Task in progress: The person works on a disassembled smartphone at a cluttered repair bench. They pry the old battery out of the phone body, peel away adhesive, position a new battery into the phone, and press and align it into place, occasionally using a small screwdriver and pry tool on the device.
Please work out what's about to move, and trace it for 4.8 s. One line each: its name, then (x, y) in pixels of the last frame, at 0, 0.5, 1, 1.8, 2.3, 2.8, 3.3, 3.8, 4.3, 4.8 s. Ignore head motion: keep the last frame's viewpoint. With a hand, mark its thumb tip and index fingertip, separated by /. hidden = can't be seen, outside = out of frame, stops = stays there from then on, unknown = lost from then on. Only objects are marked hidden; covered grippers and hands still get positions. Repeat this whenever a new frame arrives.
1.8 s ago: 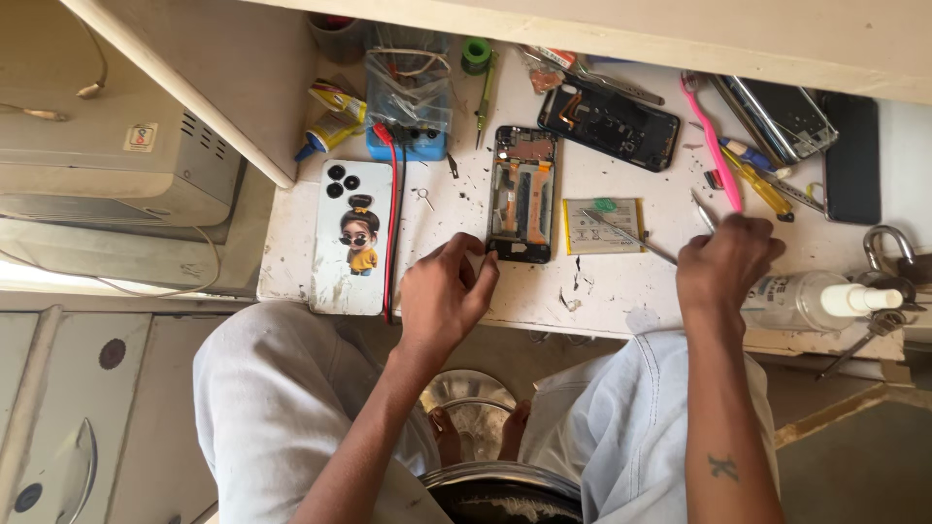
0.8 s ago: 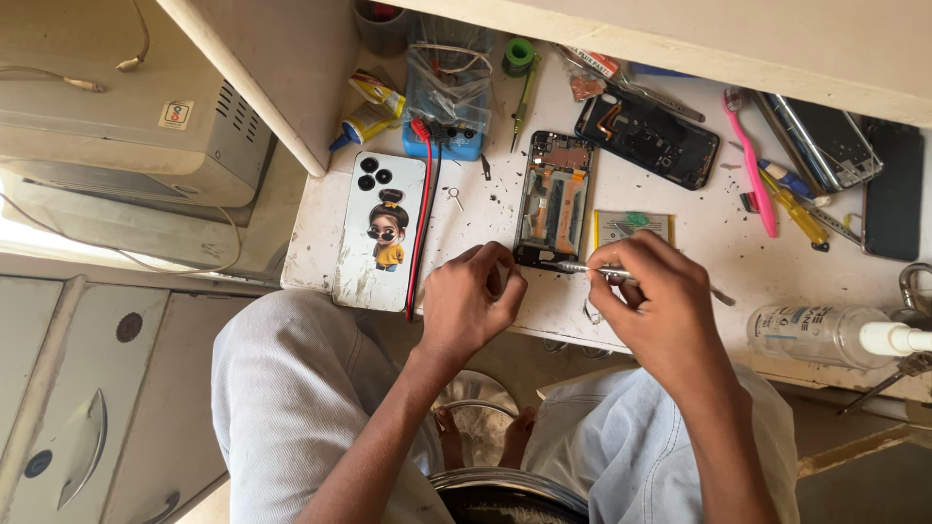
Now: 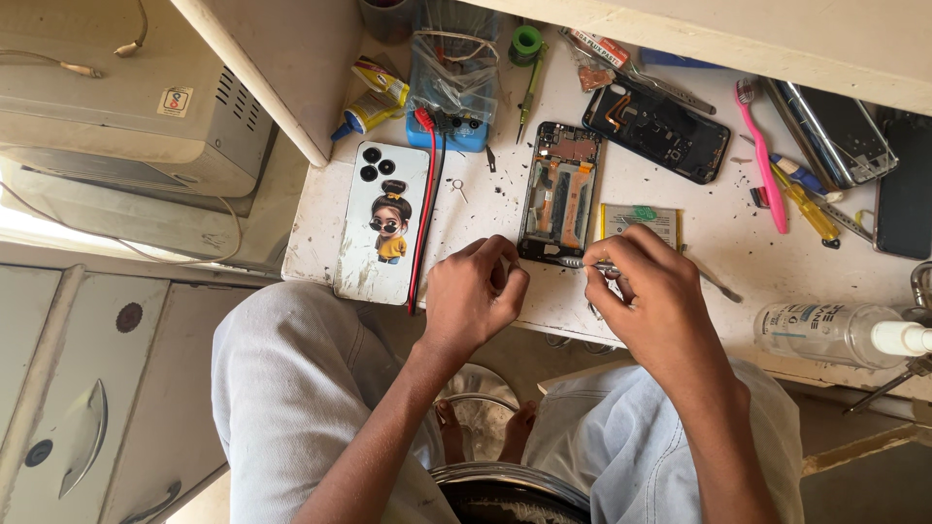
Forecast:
small silver screwdriver: (594, 266) (594, 266) (593, 266) (551, 243) (547, 239) hidden hidden hidden hidden hidden
right hand: (588, 274)/(591, 259) (589, 276)/(592, 261) (589, 275)/(590, 261) (556, 256)/(566, 242) (544, 238)/(565, 229) (551, 241)/(578, 231) (549, 232)/(568, 229) (546, 239)/(570, 238) (543, 243)/(570, 249) (536, 248)/(550, 231)

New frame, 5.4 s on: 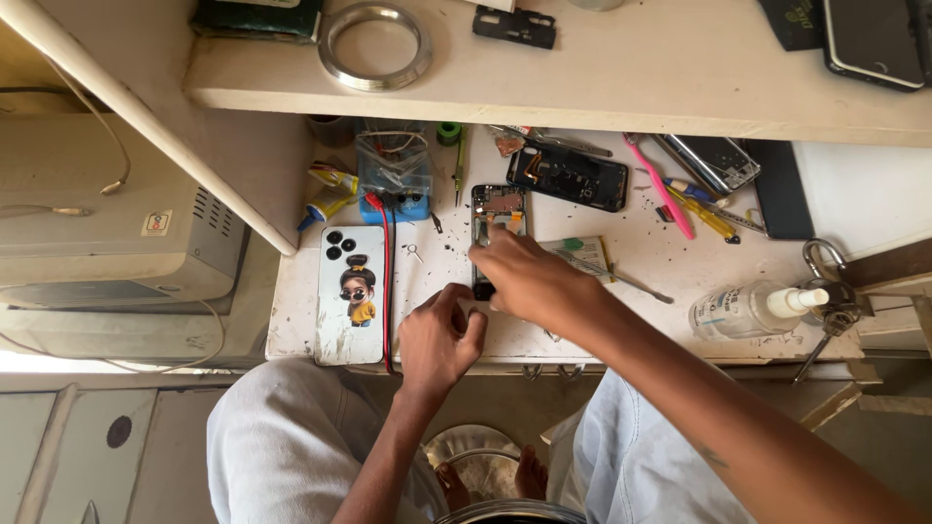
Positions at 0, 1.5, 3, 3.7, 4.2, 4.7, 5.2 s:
disassembled smartphone body: (501, 240) (502, 243) (495, 258) stops
small silver screwdriver: hidden (570, 250) (570, 263) (554, 289) (551, 297) (577, 283) (648, 263)
left hand: (475, 311)/(470, 293) (478, 319)/(481, 286) (501, 348)/(499, 317) (501, 349)/(503, 314) (502, 345)/(502, 306) (498, 339)/(500, 306) (477, 319)/(463, 312)
right hand: (494, 294)/(486, 260) (572, 269)/(559, 265) (550, 291)/(539, 282) (537, 318)/(523, 304) (533, 329)/(521, 309) (548, 301)/(558, 311) (626, 278)/(640, 269)

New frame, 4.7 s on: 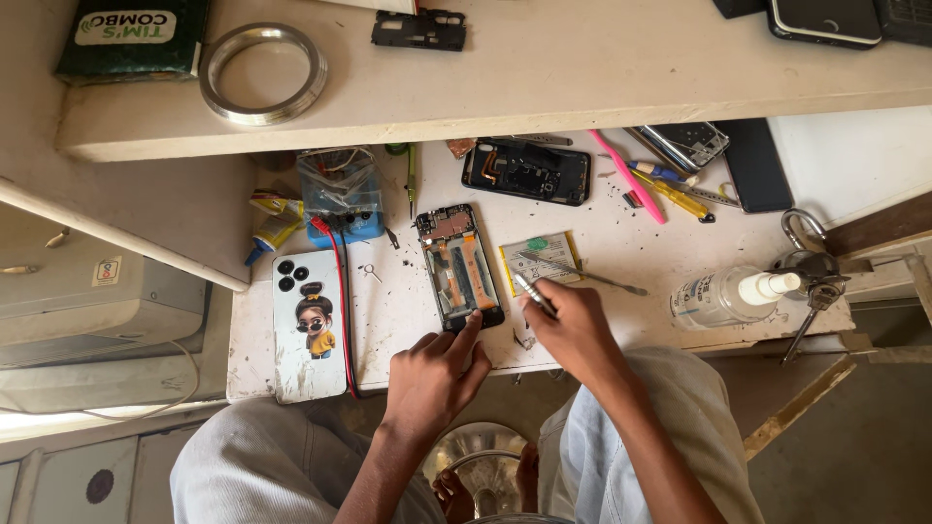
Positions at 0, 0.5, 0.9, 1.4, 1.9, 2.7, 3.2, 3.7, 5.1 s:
small silver screwdriver: (534, 294) (612, 260) (608, 256) (637, 237) stops
left hand: (477, 347)/(476, 312) (454, 328)/(440, 322) (440, 314)/(416, 323) (458, 329)/(415, 316) (459, 335)/(417, 322) (463, 334)/(422, 323) (460, 334)/(418, 322) (465, 326)/(424, 300) (467, 329)/(425, 298)
right hand: (526, 300)/(538, 309) (605, 267)/(620, 256) (601, 264)/(613, 266) (563, 224)/(561, 212) (545, 213)/(541, 204) (547, 214)/(545, 206) (542, 221)/(548, 214) (503, 320)/(504, 312) (498, 313)/(492, 309)

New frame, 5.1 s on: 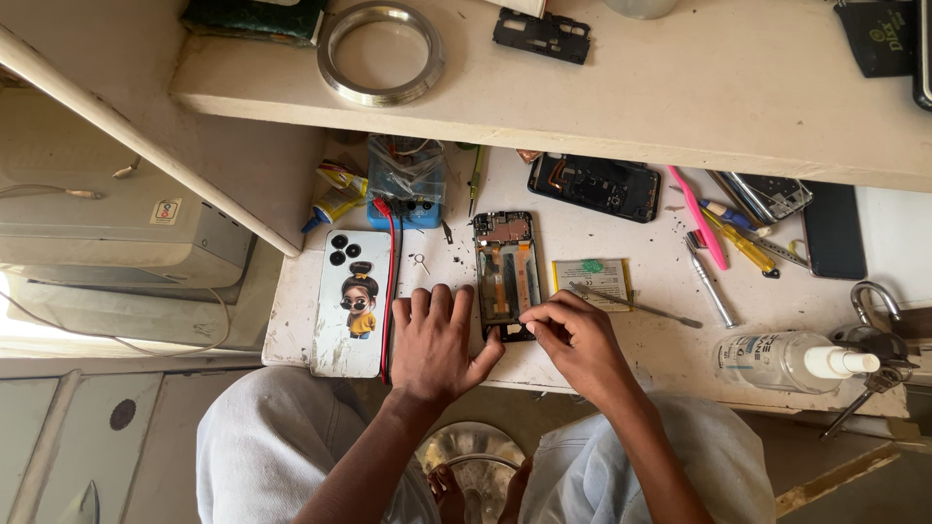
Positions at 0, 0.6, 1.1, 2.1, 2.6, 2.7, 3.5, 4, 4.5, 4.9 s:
small silver screwdriver: (711, 287) (711, 287) (711, 287) (691, 280) (692, 268) (640, 273) (558, 322) (547, 318) (538, 323) (539, 316)
right hand: (530, 325)/(524, 320) (537, 330)/(522, 317) (586, 314)/(569, 304) (695, 298)/(706, 283) (679, 280)/(699, 264) (643, 286)/(648, 265) (558, 325)/(557, 310) (548, 319)/(543, 301) stops

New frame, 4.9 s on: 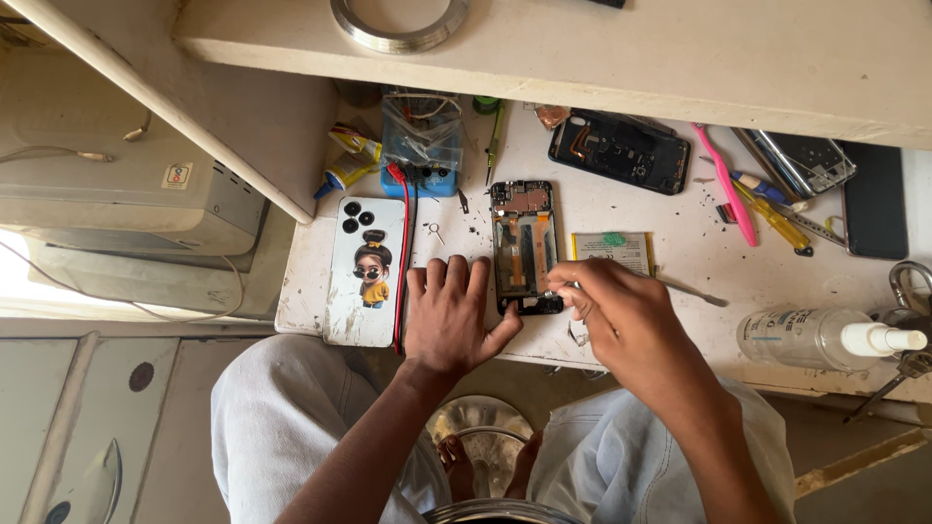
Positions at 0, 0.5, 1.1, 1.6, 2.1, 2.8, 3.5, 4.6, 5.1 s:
small silver screwdriver: (565, 285) (555, 292) (552, 271) (537, 285) hidden hidden hidden hidden hidden
right hand: (570, 296)/(558, 274) (565, 292)/(546, 274) (544, 269)/(542, 255) (540, 282)/(535, 277) (552, 299)/(551, 288) (556, 292)/(566, 289) (542, 288)/(559, 290) (560, 295)/(560, 278) (534, 275)/(559, 291)

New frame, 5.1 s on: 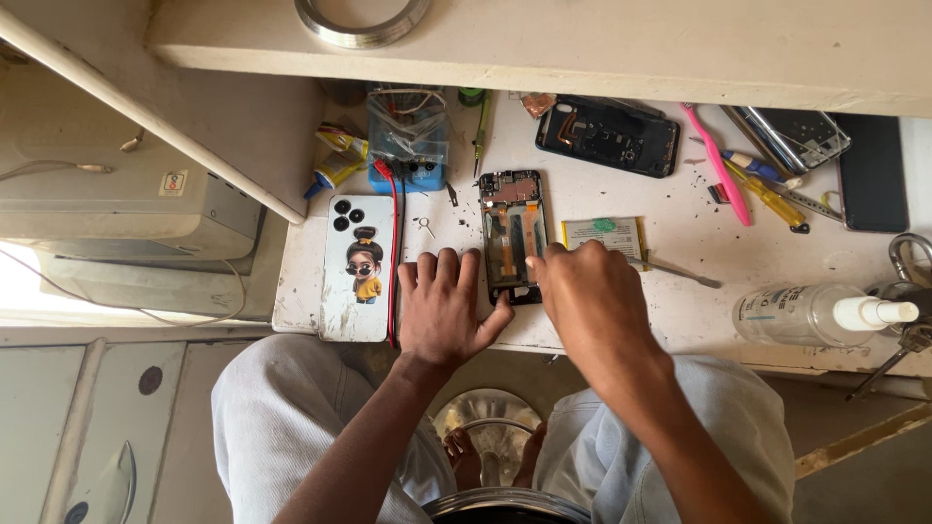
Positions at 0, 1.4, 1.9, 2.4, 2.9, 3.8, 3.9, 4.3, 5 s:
silver battery with yellow edges: (604, 240) (598, 248) (596, 253) (607, 259) (645, 219) (525, 267) (524, 267) (528, 264) (497, 260)
left hand: (507, 299)/(468, 263) (507, 299)/(468, 261) (509, 300)/(467, 261) (509, 297)/(469, 259) (509, 299)/(469, 260) (494, 280)/(472, 253) (494, 279)/(474, 253) (500, 281)/(472, 255) (488, 296)/(466, 261)
right hand: (527, 264)/(553, 279) (581, 286)/(587, 222) (575, 299)/(583, 223) (604, 256)/(605, 221) (653, 218)/(667, 207) (554, 302)/(560, 294) (554, 301)/(550, 286) (543, 308)/(529, 273) (503, 299)/(511, 283)

